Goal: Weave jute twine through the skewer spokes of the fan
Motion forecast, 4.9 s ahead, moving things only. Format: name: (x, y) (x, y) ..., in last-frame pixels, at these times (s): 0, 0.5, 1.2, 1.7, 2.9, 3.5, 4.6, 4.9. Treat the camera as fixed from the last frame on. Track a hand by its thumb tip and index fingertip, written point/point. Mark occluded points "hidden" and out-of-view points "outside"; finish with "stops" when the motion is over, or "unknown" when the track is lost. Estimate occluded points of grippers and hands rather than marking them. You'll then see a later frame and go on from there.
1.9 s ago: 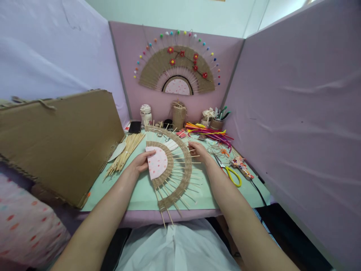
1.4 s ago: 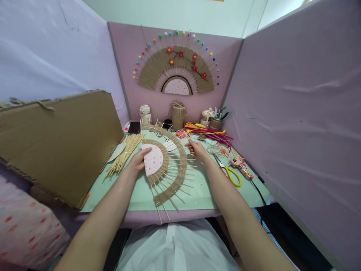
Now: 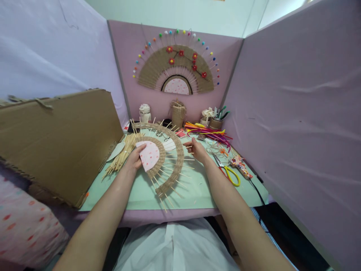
skewer fan with pink dotted center and woven jute bands: (161, 155) (159, 153) (157, 151) (158, 151) (153, 147) (155, 146) (151, 145) (150, 145)
jute twine strand: (188, 142) (187, 143) (188, 143) (185, 148) (187, 145) (183, 151) stops
left hand: (147, 146)/(150, 143) (146, 146)/(147, 142) (143, 144)/(144, 140) (145, 145)/(146, 140) (140, 143)/(139, 140) (141, 143)/(142, 139) (138, 143)/(137, 139) (137, 143)/(137, 139)
right hand: (192, 136)/(184, 145) (188, 141)/(186, 145) (191, 139)/(187, 145) (183, 148)/(183, 150) (188, 145)/(186, 147) (182, 152)/(181, 154) (187, 149)/(186, 153) (187, 150)/(186, 155)

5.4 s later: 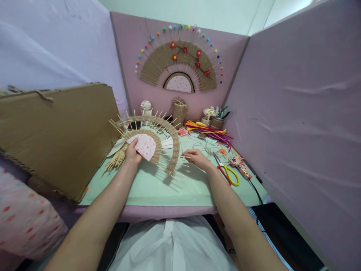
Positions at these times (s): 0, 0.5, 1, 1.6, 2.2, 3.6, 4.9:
skewer fan with pink dotted center and woven jute bands: (153, 140) (161, 141) (155, 134) (159, 126) (154, 128) (156, 129) (153, 128)
jute twine strand: (183, 155) (185, 152) (184, 148) (188, 144) (188, 148) stops
left hand: (139, 139)/(140, 135) (155, 146)/(158, 142) (155, 146)/(157, 140) (161, 135)/(161, 131) (159, 138)/(158, 134) (161, 139)/(160, 135) (159, 138)/(156, 134)
right hand: (183, 155)/(182, 158) (182, 155)/(178, 151) (184, 150)/(180, 147) (192, 148)/(187, 143) (189, 150)/(187, 151) (187, 150)/(185, 157) (190, 155)/(189, 157)

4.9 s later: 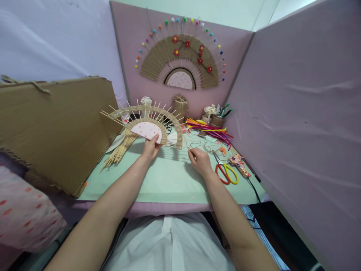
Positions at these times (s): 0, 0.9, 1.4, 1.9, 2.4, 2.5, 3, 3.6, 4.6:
skewer fan with pink dotted center and woven jute bands: (152, 125) (156, 126) (159, 132) (162, 138) stops
jute twine strand: (188, 148) (186, 151) (190, 148) (189, 150) (187, 152) (187, 152) (188, 156) (190, 155) (191, 154)
left hand: (159, 134)/(156, 131) (159, 135)/(159, 132) (162, 138)/(161, 136) (174, 146)/(177, 145) (179, 152)/(181, 152) stops
right hand: (190, 152)/(188, 155) (187, 152)/(184, 153) (190, 150)/(190, 147) (190, 151)/(189, 152) (187, 155)/(188, 151) (187, 155)/(188, 152) (188, 156)/(189, 157) (191, 157)/(191, 157) (192, 154)/(193, 155)

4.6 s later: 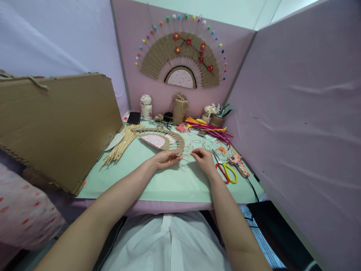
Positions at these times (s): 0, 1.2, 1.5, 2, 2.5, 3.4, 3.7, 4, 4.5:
skewer fan with pink dotted center and woven jute bands: (161, 139) (162, 138) (162, 138) (163, 138) (162, 139) (165, 142) (168, 137) (164, 134) (159, 135)
left hand: (178, 153)/(179, 152) (180, 155)/(181, 152) (180, 154)/(180, 150) (180, 156)/(179, 152) (179, 156)/(179, 152) (168, 146)/(173, 145) (168, 146)/(176, 144) (162, 146)/(169, 143) (156, 149)/(162, 148)
right hand: (192, 153)/(193, 154) (189, 152)/(194, 159) (193, 151)/(193, 153) (197, 147)/(196, 149) (195, 148)/(195, 150) (184, 148)/(184, 146) (189, 145)/(189, 147) (187, 149)/(189, 152) (187, 151)/(187, 153)

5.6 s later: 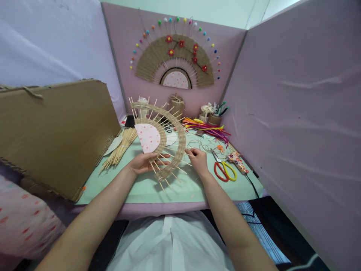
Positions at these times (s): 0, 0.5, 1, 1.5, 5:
jute twine strand: (187, 151) (190, 149) (194, 148) (195, 153) (187, 139)
left hand: (157, 155)/(166, 154) (156, 155)/(164, 153) (155, 156)/(163, 155) (153, 158)/(162, 157) (155, 135)/(162, 135)
right hand: (186, 149)/(189, 157) (191, 147)/(193, 151) (195, 146)/(194, 148) (195, 151)/(195, 153) (188, 137)/(180, 140)

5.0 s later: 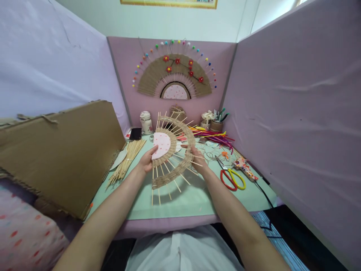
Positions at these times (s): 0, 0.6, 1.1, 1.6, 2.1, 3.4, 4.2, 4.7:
skewer fan with pink dotted center and woven jute bands: (172, 148) (162, 154) (161, 156) (164, 156) (164, 156) (164, 160) (163, 164) (160, 169)
left hand: (158, 147)/(165, 146) (150, 152)/(156, 150) (150, 153)/(155, 151) (151, 154)/(158, 153) (152, 155)/(158, 154) (153, 157)/(160, 157) (152, 160)/(159, 158) (149, 165)/(154, 163)
right hand: (190, 147)/(183, 150) (188, 151)/(189, 153) (192, 149)/(192, 150) (191, 149)/(192, 154) (189, 150)/(192, 155) (197, 147)/(196, 149) stops

